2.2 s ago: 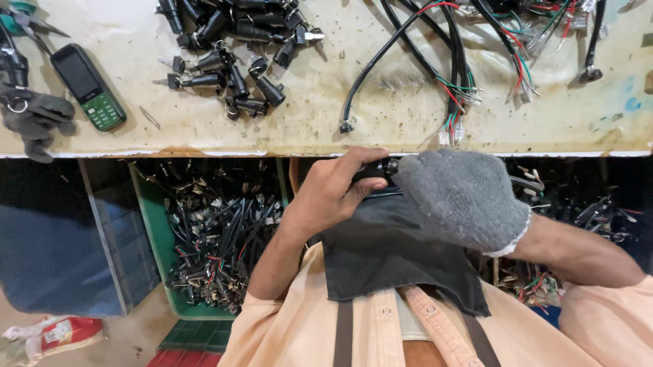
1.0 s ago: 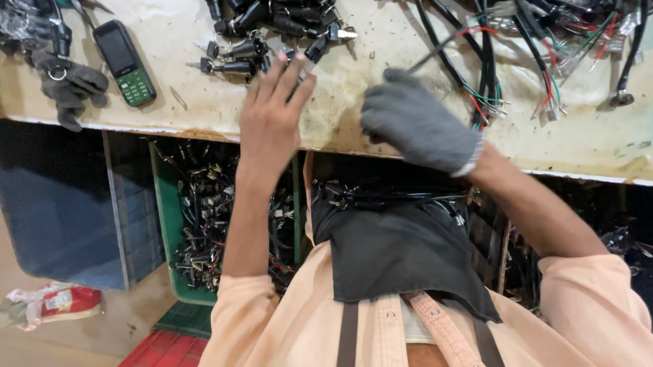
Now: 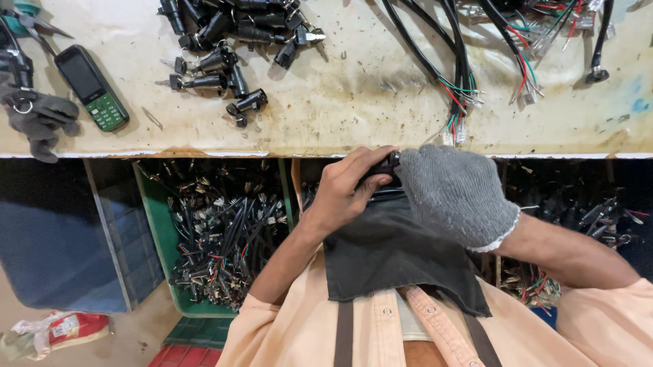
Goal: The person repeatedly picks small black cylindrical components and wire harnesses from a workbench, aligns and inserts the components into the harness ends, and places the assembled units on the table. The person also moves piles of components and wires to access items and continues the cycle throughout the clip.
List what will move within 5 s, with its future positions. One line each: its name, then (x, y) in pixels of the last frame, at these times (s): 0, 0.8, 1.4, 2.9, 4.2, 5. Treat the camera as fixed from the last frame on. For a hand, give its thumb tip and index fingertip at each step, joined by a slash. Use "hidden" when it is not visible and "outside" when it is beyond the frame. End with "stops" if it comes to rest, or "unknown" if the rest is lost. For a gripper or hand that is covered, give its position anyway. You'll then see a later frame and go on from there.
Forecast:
black key switch barrel: (382, 166) (386, 195) hidden hidden hidden hidden
black key switch barrel: (287, 53) (287, 53) (287, 53) (381, 206) hidden hidden
black key switch barrel: (250, 102) (250, 102) (250, 102) (250, 102) (318, 134) (350, 156)
left hand: (390, 179)/(392, 147) (384, 208)/(385, 188) (313, 91)/(288, 55) (388, 216)/(390, 182) (323, 135)/(319, 113) (364, 161)/(361, 140)
right hand: (410, 179)/(413, 164) (396, 202)/(405, 192) outside (393, 209)/(399, 203) unknown

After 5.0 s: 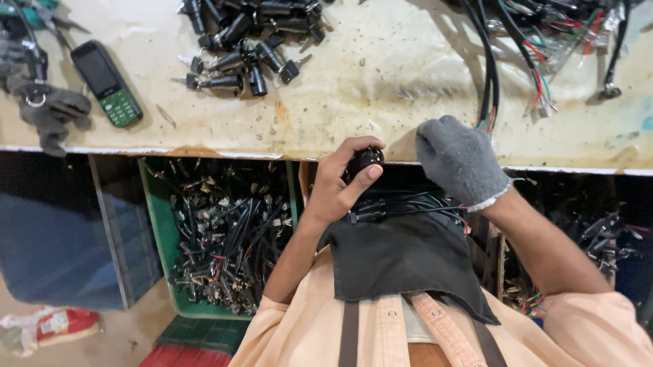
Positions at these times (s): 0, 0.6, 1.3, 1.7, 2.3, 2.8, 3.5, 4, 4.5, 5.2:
black wire harness: hidden (409, 160) (411, 174) (440, 179) (427, 202) hidden hidden hidden hidden hidden
black key switch barrel: (365, 162) (371, 167) (391, 174) (389, 176) (372, 204) hidden hidden hidden hidden hidden
black wire harness: (486, 61) (486, 61) (486, 61) (486, 61) (486, 61) (461, 95) (438, 126) (549, 173) (502, 152) hidden
black key switch barrel: hidden hidden hidden hidden hidden hidden (314, 112) (387, 166) (401, 198) hidden
black wire harness: (494, 61) (494, 61) (494, 61) (494, 61) (494, 61) (494, 61) (494, 61) (494, 61) (494, 61) (495, 127)
left hand: (379, 168)/(376, 147) (387, 176)/(383, 144) (398, 181)/(393, 158) (402, 189)/(397, 157) (368, 205)/(364, 194) (291, 39)/(300, 18) (332, 112)/(323, 89) (391, 178)/(403, 137) (410, 212)/(417, 152) (345, 60)/(374, 27)
right hand: (422, 143)/(427, 142) (404, 164)/(406, 149) (408, 182)/(409, 168) (410, 183)/(407, 175) (455, 142)/(464, 112) outside (443, 137)/(435, 122) (414, 181)/(419, 174) (418, 201)/(426, 196) (454, 2)/outside

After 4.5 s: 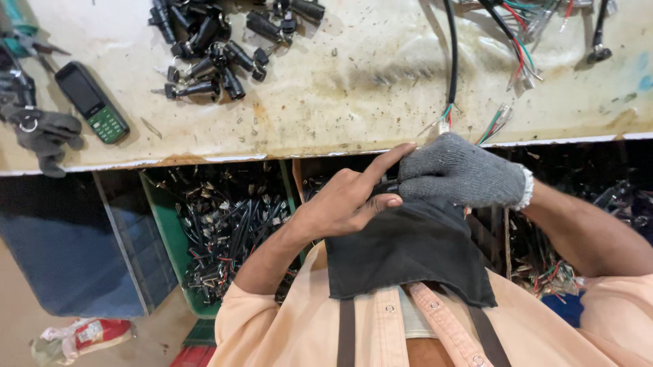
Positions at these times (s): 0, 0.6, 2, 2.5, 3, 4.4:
black wire harness: (453, 51) (449, 107) (409, 155) (486, 225) hidden hidden
black key switch barrel: (307, 9) (307, 9) (390, 163) (396, 185) hidden hidden
black key switch barrel: (263, 25) (263, 25) (263, 25) (263, 25) (263, 25) (369, 168)
left hand: (398, 201)/(400, 139) (319, 52)/(343, 14) (401, 177)/(401, 145) (396, 200)/(398, 173) (350, 140)/(346, 119) (357, 164)/(371, 140)
right hand: (406, 189)/(415, 183) outside (414, 168)/(411, 162) (411, 193)/(413, 189) unknown

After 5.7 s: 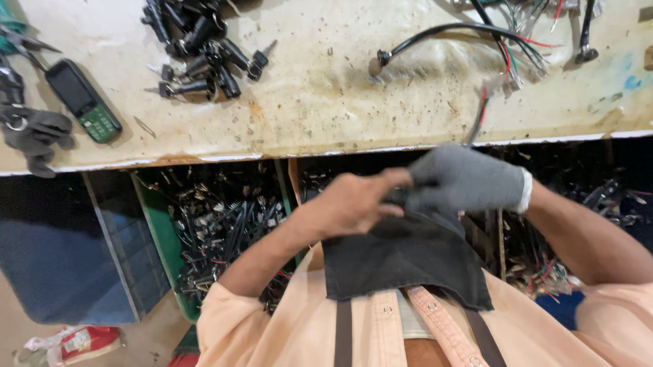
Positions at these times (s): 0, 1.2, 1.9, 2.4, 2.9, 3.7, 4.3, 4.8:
black wire harness: (449, 26) (430, 108) (522, 131) (490, 136) (424, 185) hidden hidden hidden
black key switch barrel: hidden (351, 124) (376, 162) (388, 181) hidden hidden hidden hidden
black key switch barrel: hidden outside outside outside outside (291, 35) (374, 148) (386, 189)
black wire harness: hidden (466, 29) (466, 29) (466, 29) (466, 29) (484, 66) (542, 143) (501, 155)
left hand: (392, 210)/(399, 182) (360, 141)/(352, 111) (386, 173)/(387, 146) (400, 193)/(399, 152) (383, 210)/(376, 197) (302, 51)/(283, 25) (379, 162)/(378, 131) (387, 205)/(390, 181)
right hand: (413, 201)/(411, 189) (444, 118)/(438, 107) (406, 177)/(408, 161) (412, 189)/(416, 180) (432, 67)/(443, 60) (384, 53)/(386, 35) (398, 157)/(406, 150) (396, 197)/(406, 191)

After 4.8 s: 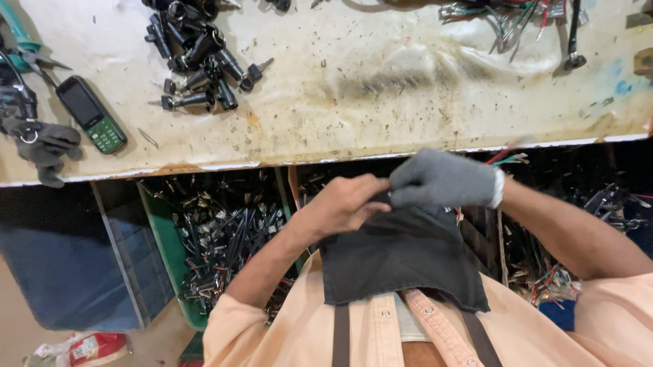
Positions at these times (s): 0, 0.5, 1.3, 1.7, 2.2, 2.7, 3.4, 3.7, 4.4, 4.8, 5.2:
black key switch barrel: (382, 196) (364, 216) hidden hidden hidden hidden hidden hidden hidden hidden hidden
black wire harness: (494, 161) (418, 207) hidden hidden hidden hidden hidden hidden hidden hidden hidden
black key switch barrel: hidden outside outside (307, 49) (361, 154) (371, 172) hidden hidden hidden hidden hidden
black wire harness: hidden hidden (450, 95) (464, 193) (388, 150) (393, 167) (421, 197) hidden hidden hidden hidden
black key switch barrel: hidden hidden hidden hidden hidden hidden hidden hidden (299, 24) (365, 150) (374, 166)
black wire harness: hidden hidden hidden hidden hidden hidden hidden hidden (478, 90) (413, 143) (548, 120)
left hand: (384, 211)/(387, 187) (381, 191)/(377, 177) (286, 18)/(258, 8) (311, 45)/(312, 19) (374, 164)/(373, 137) (383, 176)/(383, 153) (381, 217)/(376, 205) (387, 184)/(381, 172) (302, 45)/(297, 7) (376, 159)/(383, 132) (389, 174)/(393, 149)

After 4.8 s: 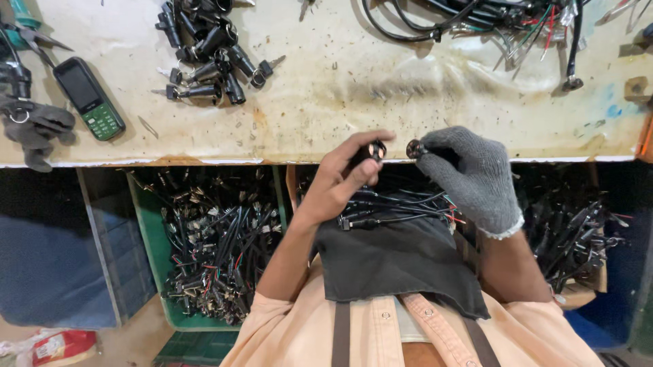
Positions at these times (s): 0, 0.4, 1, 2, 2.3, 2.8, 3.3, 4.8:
black key switch barrel: (369, 154) (377, 171) (395, 211) hidden hidden hidden hidden hidden
black wire harness: (418, 150) (549, 135) (485, 167) (407, 217) hidden hidden hidden hidden
black key switch barrel: hidden hidden hidden hidden outside (366, 129) (357, 169) (367, 214)
black wire harness: hidden hidden hidden (441, 152) (424, 172) (439, 109) (438, 111) (410, 213)
left hand: (380, 164)/(388, 138) (391, 179)/(396, 155) (394, 231)/(408, 192) outside (312, 20)/outside (373, 133)/(373, 101) (372, 165)/(374, 164) (372, 226)/(366, 214)
right hand: (429, 155)/(428, 141) (419, 184)/(410, 164) (412, 221)/(416, 212) (454, 82)/(467, 51) (434, 109)/(446, 93) (442, 119)/(443, 116) (443, 111)/(445, 113) (469, 13)/(479, 15)

